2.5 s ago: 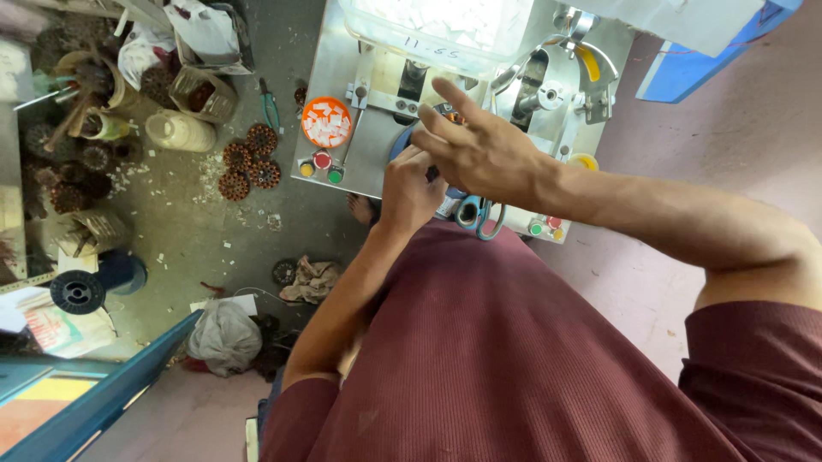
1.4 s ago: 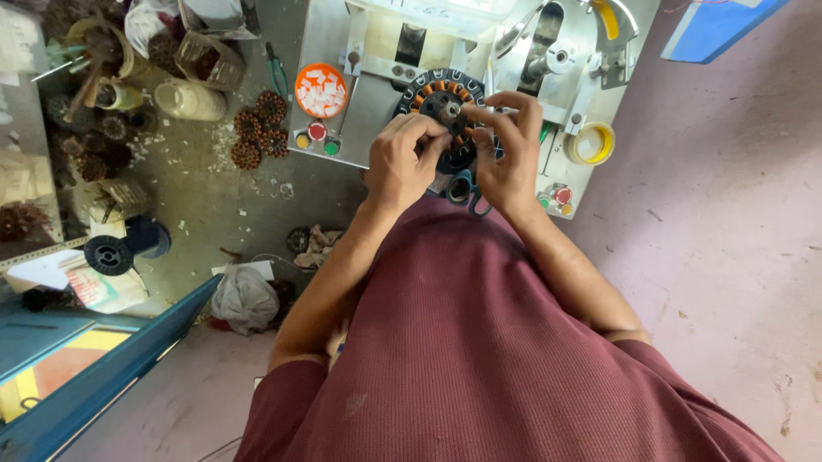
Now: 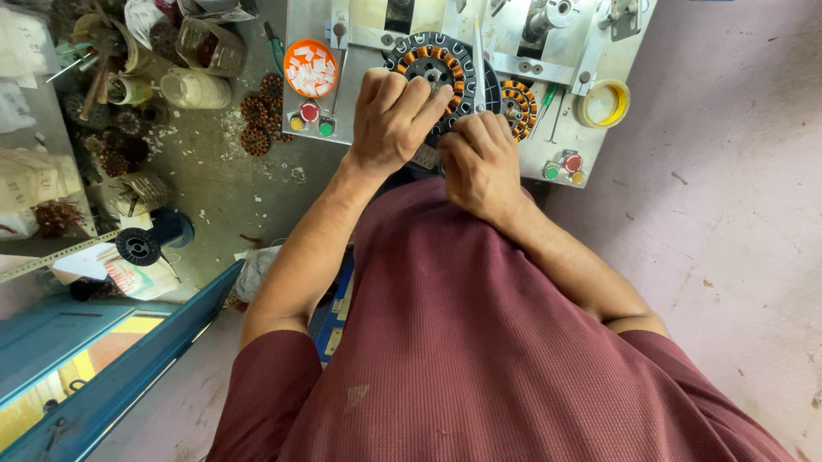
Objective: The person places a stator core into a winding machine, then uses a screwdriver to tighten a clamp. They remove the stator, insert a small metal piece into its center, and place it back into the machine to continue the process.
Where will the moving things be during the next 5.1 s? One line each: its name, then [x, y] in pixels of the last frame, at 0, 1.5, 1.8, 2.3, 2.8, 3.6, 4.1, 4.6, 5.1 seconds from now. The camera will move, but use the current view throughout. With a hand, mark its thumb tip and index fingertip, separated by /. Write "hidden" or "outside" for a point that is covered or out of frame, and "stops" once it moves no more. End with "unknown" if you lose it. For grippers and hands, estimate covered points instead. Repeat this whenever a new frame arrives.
left hand: [441, 102]/[446, 83] [438, 106]/[429, 110] [447, 115]/[430, 104] [429, 120]/[426, 115] [446, 102]/[453, 91] [451, 141]/[460, 132] [456, 141]/[449, 135] [437, 118]/[430, 114] [440, 121]/[440, 117]
right hand: [443, 150]/[441, 143] [464, 125]/[474, 122] [460, 128]/[470, 124] [460, 123]/[470, 121] [444, 151]/[457, 148] [457, 101]/[456, 76] [454, 69]/[456, 64] [480, 108]/[486, 105] [454, 71]/[460, 72]

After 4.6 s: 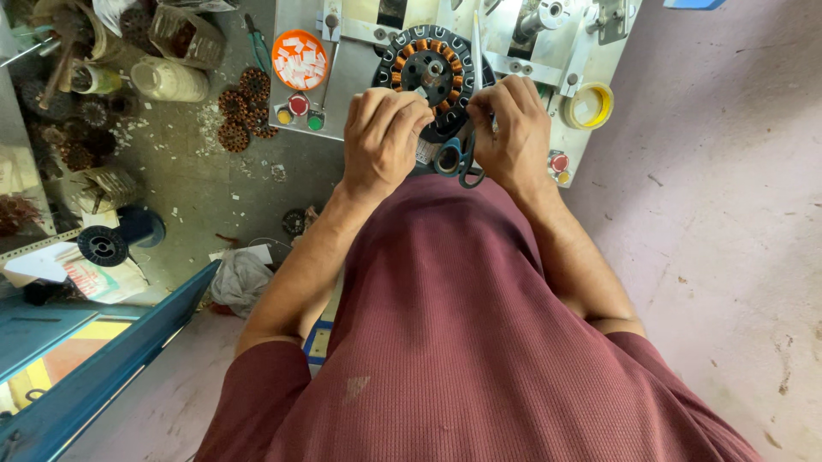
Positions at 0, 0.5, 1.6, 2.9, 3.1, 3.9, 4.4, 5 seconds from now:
left hand: [432, 114]/[426, 109] [435, 117]/[435, 112] [413, 96]/[411, 86] [431, 114]/[420, 118] [451, 113]/[442, 115] [450, 125]/[430, 127] [449, 109]/[435, 109] [453, 141]/[433, 132]
right hand: [473, 106]/[479, 103] [448, 68]/[455, 69] [462, 132]/[468, 127] [462, 130]/[468, 124] [444, 158]/[446, 151] [447, 106]/[449, 95] [456, 149]/[455, 143] [449, 123]/[449, 105]

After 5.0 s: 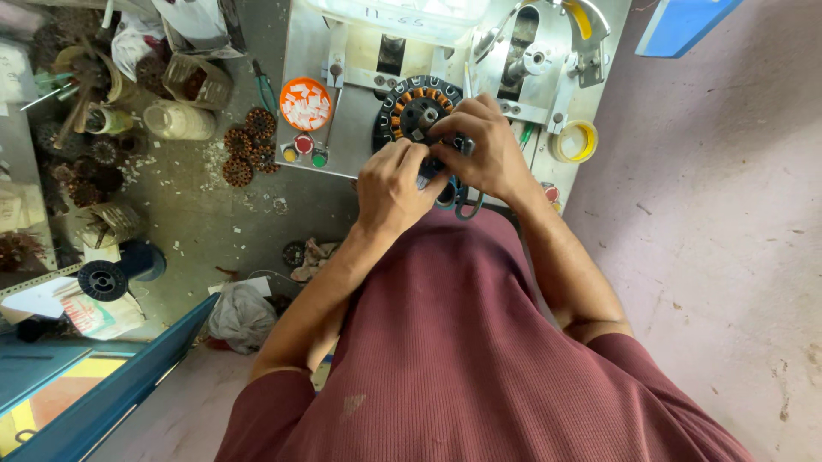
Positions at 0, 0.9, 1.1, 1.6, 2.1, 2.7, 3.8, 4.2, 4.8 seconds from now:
left hand: [442, 165]/[424, 156] [427, 149]/[419, 149] [427, 139]/[419, 139] [434, 132]/[428, 132] [442, 159]/[430, 143] [434, 137]/[429, 132] [432, 150]/[427, 141] [434, 148]/[427, 142] [427, 140]/[396, 132]
right hand: [439, 149]/[438, 133] [443, 146]/[448, 139] [443, 165]/[444, 157] [446, 176]/[431, 157] [444, 137]/[446, 133] [446, 140]/[452, 132] [435, 147]/[434, 138] [454, 130]/[460, 125] [453, 132]/[459, 117]

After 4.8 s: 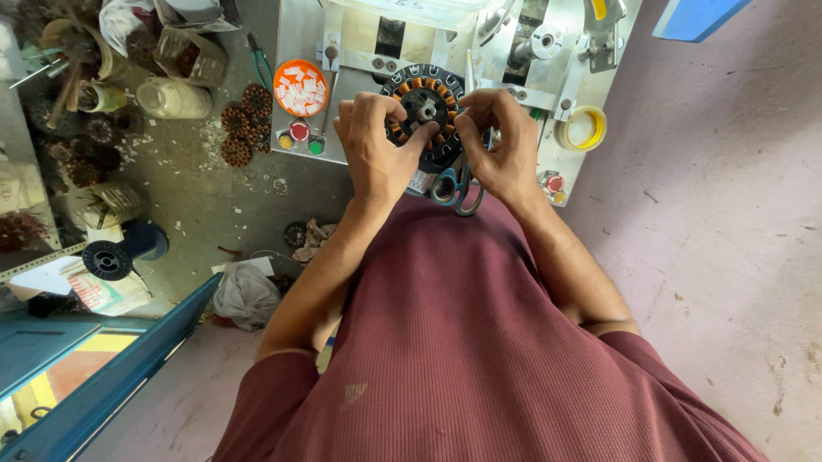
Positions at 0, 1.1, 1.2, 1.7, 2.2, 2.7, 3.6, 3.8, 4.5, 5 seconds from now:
copper-wound stator on a round metal holder with shaft: [423, 112] [570, 43] [574, 38] [567, 25] [546, 35] [538, 40] [544, 41] stops
left hand: [433, 126]/[401, 117] [573, 156]/[552, 117] [601, 161]/[580, 126] [541, 75]/[524, 77] [550, 29]/[519, 27] [547, 31]/[517, 22] [549, 24]/[519, 18] stops
right hand: [461, 117]/[468, 101] [579, 53]/[591, 42] [585, 44]/[596, 32] [594, 14]/[603, 7] [582, 57]/[618, 24] [570, 54]/[600, 24] [574, 53]/[598, 22] [573, 55]/[597, 23] [574, 57]/[599, 21] [578, 64]/[600, 33]

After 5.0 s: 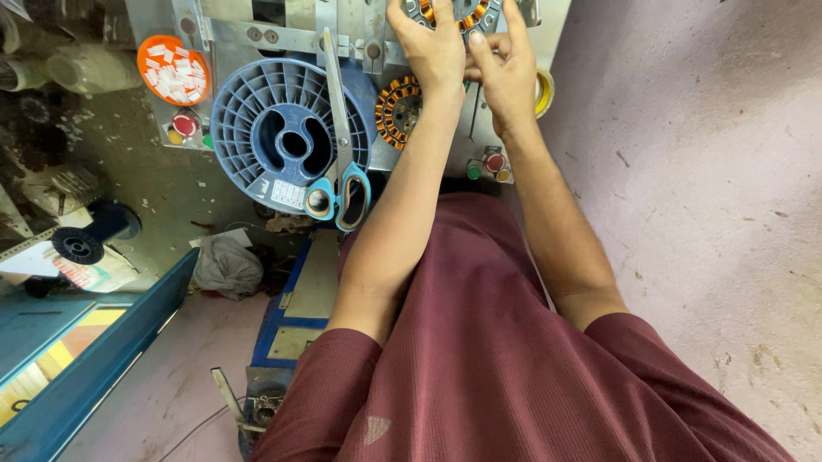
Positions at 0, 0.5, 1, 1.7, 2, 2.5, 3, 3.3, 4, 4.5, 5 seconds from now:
copper-wound stator on a round metal holder with shaft: [452, 4] outside outside [470, 4] [470, 4] [467, 3] [476, 11] stops
thin metal hex key: [473, 115] [483, 108] [487, 112] [480, 76] [487, 76] [492, 74] [494, 78] [491, 73] [498, 74] stops
left hand: outside [459, 96]/[448, 73] [489, 77]/[490, 70] [480, 65]/[479, 47] [481, 66]/[480, 45] [480, 62]/[475, 42] [502, 70]/[434, 0] [512, 53]/outside [512, 50]/outside stops
right hand: [474, 43]/outside [482, 142]/[490, 140] [500, 149]/[506, 139] [484, 121]/[494, 111] [485, 121]/[495, 115] [493, 113]/[502, 107] [509, 101]/[507, 92] [510, 94]/[501, 92] [518, 79]/[500, 89] [524, 74]/[504, 90] [523, 73]/[503, 90]

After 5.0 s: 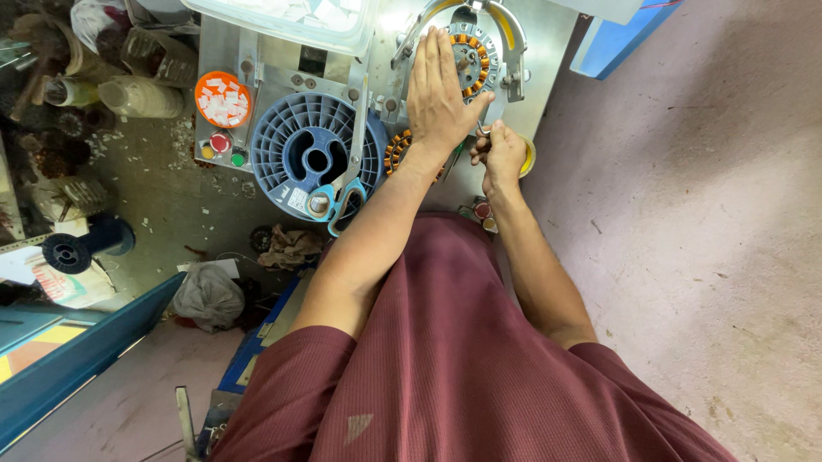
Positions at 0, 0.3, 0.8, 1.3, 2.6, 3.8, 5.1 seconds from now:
thin metal hex key: [483, 130] [485, 130] [480, 125] [466, 131] [453, 126] [470, 157] [476, 159]
left hand: [492, 94]/[439, 29] [493, 94]/[440, 29] [492, 94]/[438, 28] [452, 106]/[444, 98] [449, 93]/[456, 92] [470, 115]/[413, 61] [488, 94]/[426, 40]
right hand: [500, 120]/[483, 132] [500, 119]/[486, 131] [495, 118]/[480, 130] [482, 137]/[467, 144] [453, 131]/[452, 134] [478, 171]/[484, 171] [483, 206]/[496, 193]

